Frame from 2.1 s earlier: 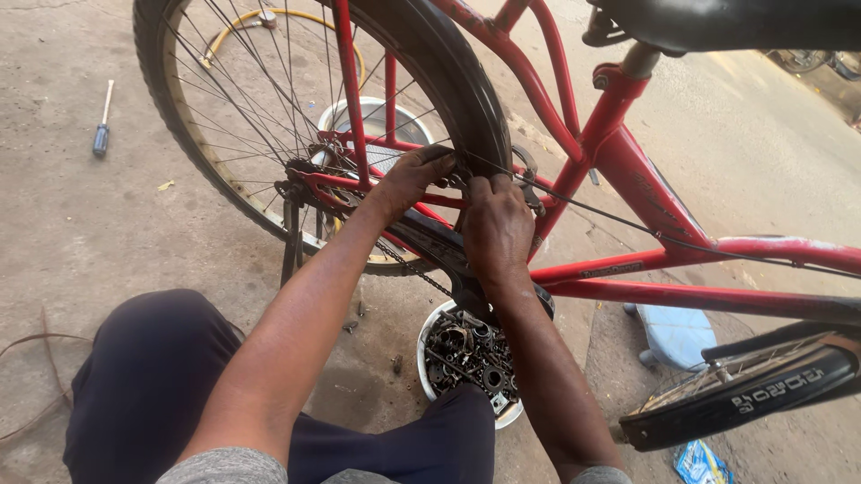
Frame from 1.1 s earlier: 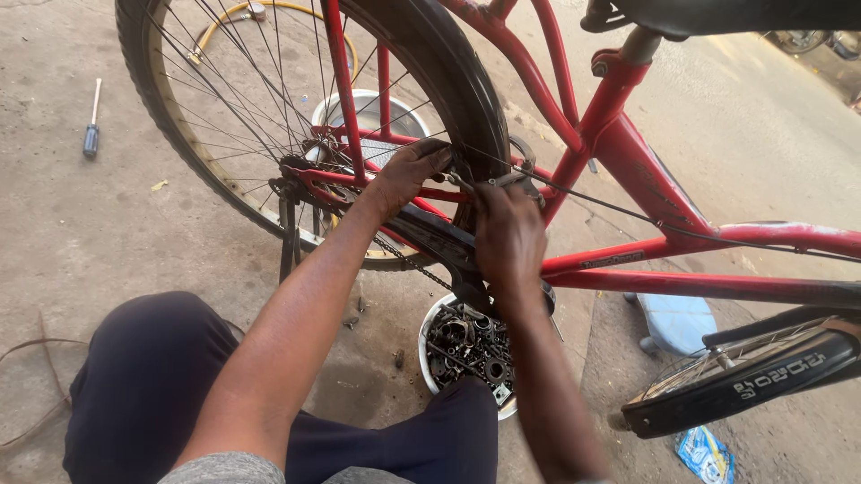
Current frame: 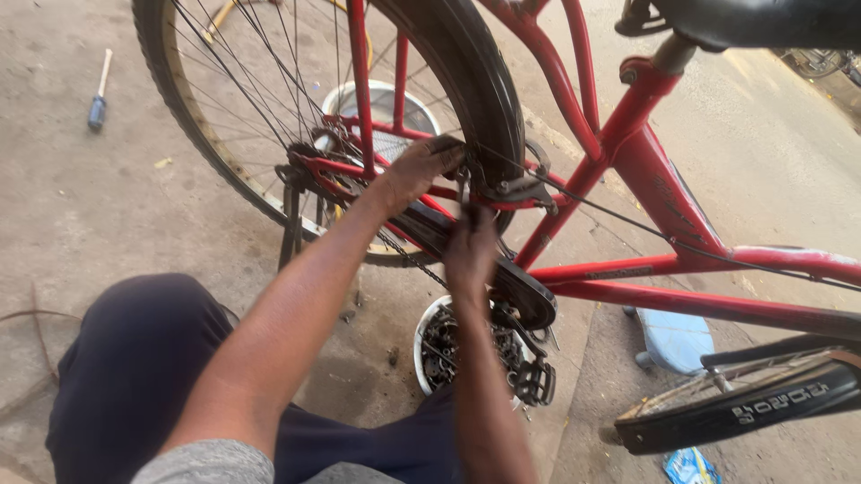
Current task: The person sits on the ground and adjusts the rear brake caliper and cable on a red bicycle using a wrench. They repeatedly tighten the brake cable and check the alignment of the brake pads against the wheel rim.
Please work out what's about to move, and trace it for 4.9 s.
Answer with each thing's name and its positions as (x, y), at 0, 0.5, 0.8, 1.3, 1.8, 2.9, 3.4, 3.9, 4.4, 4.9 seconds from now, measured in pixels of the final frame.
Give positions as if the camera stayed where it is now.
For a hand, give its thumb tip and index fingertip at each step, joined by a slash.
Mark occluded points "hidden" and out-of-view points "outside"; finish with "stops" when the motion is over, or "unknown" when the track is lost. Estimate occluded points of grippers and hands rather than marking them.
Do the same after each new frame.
small silver wrench: (464, 192) (473, 199) (473, 171) (444, 189) (481, 190) (444, 241) (417, 282) (446, 253) (468, 196) (464, 194)
left hand: (467, 151)/(473, 156) (463, 149)/(470, 155) (462, 147)/(472, 156) (463, 155)/(467, 156) (465, 151)/(470, 160) (468, 158)/(466, 160) (464, 148)/(457, 167) (465, 149)/(457, 167) (470, 138)/(478, 152) (465, 140)/(476, 154)
right hand: (463, 207)/(461, 197) (485, 217)/(487, 212) (499, 172)/(502, 172) (427, 214)/(419, 210) (497, 201)/(504, 200) (443, 260)/(429, 268) (422, 298)/(408, 303) (451, 274)/(443, 274) (480, 215)/(476, 212) (473, 212)/(464, 213)

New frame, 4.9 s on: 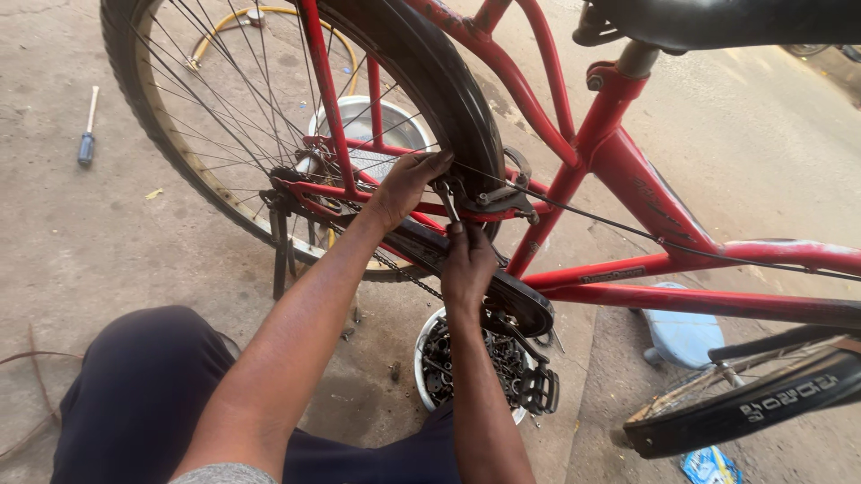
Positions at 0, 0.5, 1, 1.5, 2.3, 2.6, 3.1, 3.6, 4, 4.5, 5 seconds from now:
small silver wrench: (451, 204) (461, 201) (439, 212) (438, 238) (456, 201) (453, 202) (462, 281) (453, 272) (470, 238) (473, 206) (475, 205)
left hand: (447, 152)/(460, 165) (451, 152)/(447, 180) (454, 156)/(454, 177) (448, 158)/(455, 171) (449, 154)/(450, 172) (446, 161)/(449, 165) (456, 164)/(453, 171) (465, 154)/(453, 184) (461, 151)/(469, 169) (461, 150)/(463, 178) (464, 155)/(457, 176)
right hand: (460, 222)/(451, 223) (475, 215)/(477, 217) (441, 234)/(423, 242) (449, 252)/(438, 263) (469, 209)/(469, 226) (465, 213)/(460, 232) (463, 291)/(452, 309) (456, 286)/(445, 307) (471, 252)/(468, 264) (479, 215)/(481, 219) (479, 215)/(483, 231)

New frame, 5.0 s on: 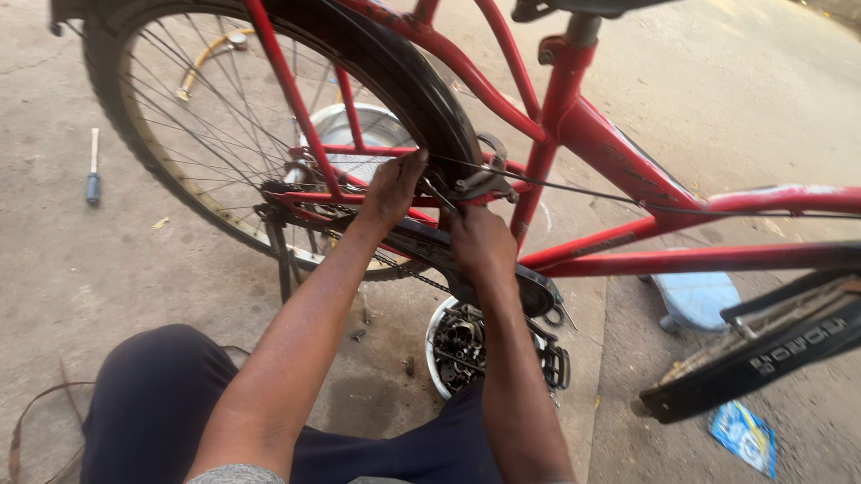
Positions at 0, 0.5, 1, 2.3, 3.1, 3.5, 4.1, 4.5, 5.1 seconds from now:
small silver wrench: (441, 198) (439, 199) (432, 216) (445, 201) (451, 208) (444, 315) (448, 338) (480, 323) (459, 367)
left hand: (423, 149)/(424, 171) (420, 150)/(418, 173) (412, 151)/(420, 165) (424, 154)/(429, 177) (428, 162)/(432, 180) (423, 169)/(425, 164) (422, 146)/(421, 171) (413, 158)/(406, 153) (513, 207)/(501, 194)
right hand: (446, 207)/(455, 222) (442, 210)/(452, 225) (430, 227)/(431, 243) (452, 212)/(464, 224) (456, 222)/(470, 237) (446, 324)/(461, 340) (449, 348)/(455, 364) (479, 341)/(472, 334) (458, 360)/(448, 380)

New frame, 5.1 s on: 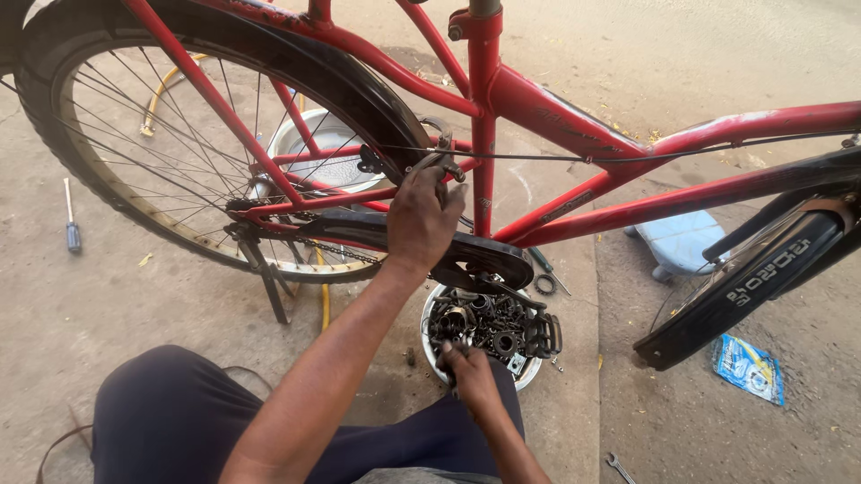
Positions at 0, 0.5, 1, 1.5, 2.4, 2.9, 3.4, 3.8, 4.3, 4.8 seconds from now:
small silver wrench: (449, 350) (444, 342) (467, 175) (456, 167) (457, 169) (453, 167) (462, 180) (470, 189) (489, 168) (481, 249)
left hand: (462, 184)/(449, 173) (462, 179)/(464, 170) (448, 177)/(445, 171) (440, 175)/(442, 169) (441, 176)/(441, 171) (438, 175)/(440, 171) (439, 174)/(442, 169) (446, 175)/(449, 167) (450, 172)/(444, 169) (441, 143)/(439, 137)
right hand: (448, 343)/(441, 364) (440, 334)/(435, 347) (454, 170)/(459, 166) (445, 161)/(451, 174) (446, 160)/(448, 170) (443, 166)/(456, 173) (445, 172)/(458, 175) (465, 188)/(466, 164) (478, 178)/(477, 161) (464, 249)/(462, 244)

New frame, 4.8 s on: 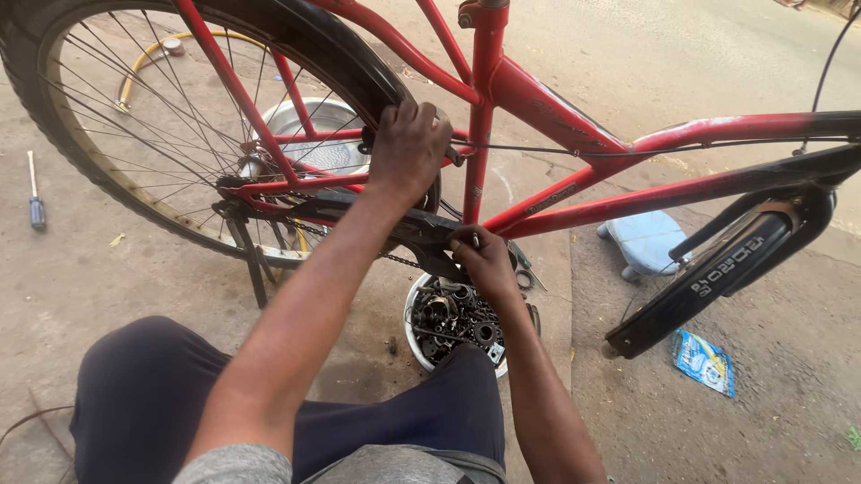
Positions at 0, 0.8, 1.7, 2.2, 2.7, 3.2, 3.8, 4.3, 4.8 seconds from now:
small silver wrench: (472, 241) (525, 202) (530, 184) (533, 163) (481, 167) (480, 163) (519, 172) (545, 173) hidden
black brake cable: (527, 149) (558, 160) (558, 160) (523, 161) (571, 159) (573, 159) (496, 190) (500, 151) (547, 170)
metal brake caliper: (447, 148) (453, 151) (445, 143) (439, 133) (446, 145) (443, 140) (427, 144) stops
left hand: (441, 135)/(440, 129) (451, 143)/(464, 122) (447, 162)/(479, 117) (450, 161)/(475, 122) (447, 163)/(453, 148) (432, 156)/(442, 141) (419, 160)/(422, 148) (418, 170)/(424, 146) (403, 164)/(403, 150)
right hand: (456, 240)/(454, 235) (514, 197)/(518, 200) (524, 180)/(532, 192) (524, 169)/(535, 174) (489, 171)/(489, 175) (482, 172)/(487, 173) (525, 161)/(512, 166) (533, 167)/(534, 156) (439, 169)/(438, 156)

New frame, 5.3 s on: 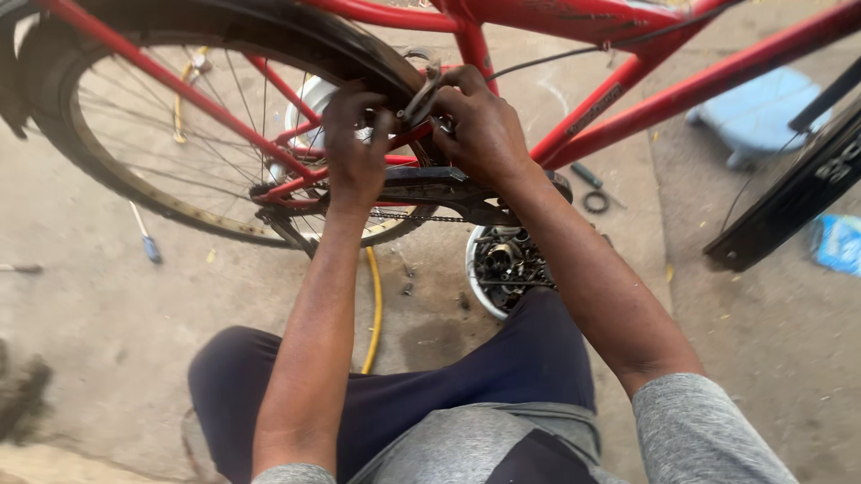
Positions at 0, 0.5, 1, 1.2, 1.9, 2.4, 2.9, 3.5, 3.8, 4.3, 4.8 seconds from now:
small silver wrench: hidden hidden hidden hidden hidden hidden hidden (418, 158) (391, 127) (375, 114) (378, 116)
metal brake caliper: (422, 98) (425, 108) (429, 111) (434, 117) (432, 118) (430, 115) (435, 114) (436, 90) stops
left hand: (381, 113)/(373, 103) (375, 121)/(362, 85) (372, 122)/(370, 93) (377, 123)/(365, 92) (388, 129)/(358, 72) (386, 128)/(355, 73) (387, 124)/(366, 78) (381, 109)/(362, 76) (378, 100)/(368, 70) (381, 86)/(363, 69) (374, 91)/(360, 68)
right hand: (429, 125)/(431, 107) (430, 138)/(435, 118) (436, 140)/(437, 124) (440, 148)/(440, 133) (433, 144)/(443, 127) (431, 142)/(442, 126) (436, 134)/(444, 127) (419, 156)/(451, 135) (399, 138)/(446, 113) (403, 136)/(404, 121) (408, 128)/(409, 124)

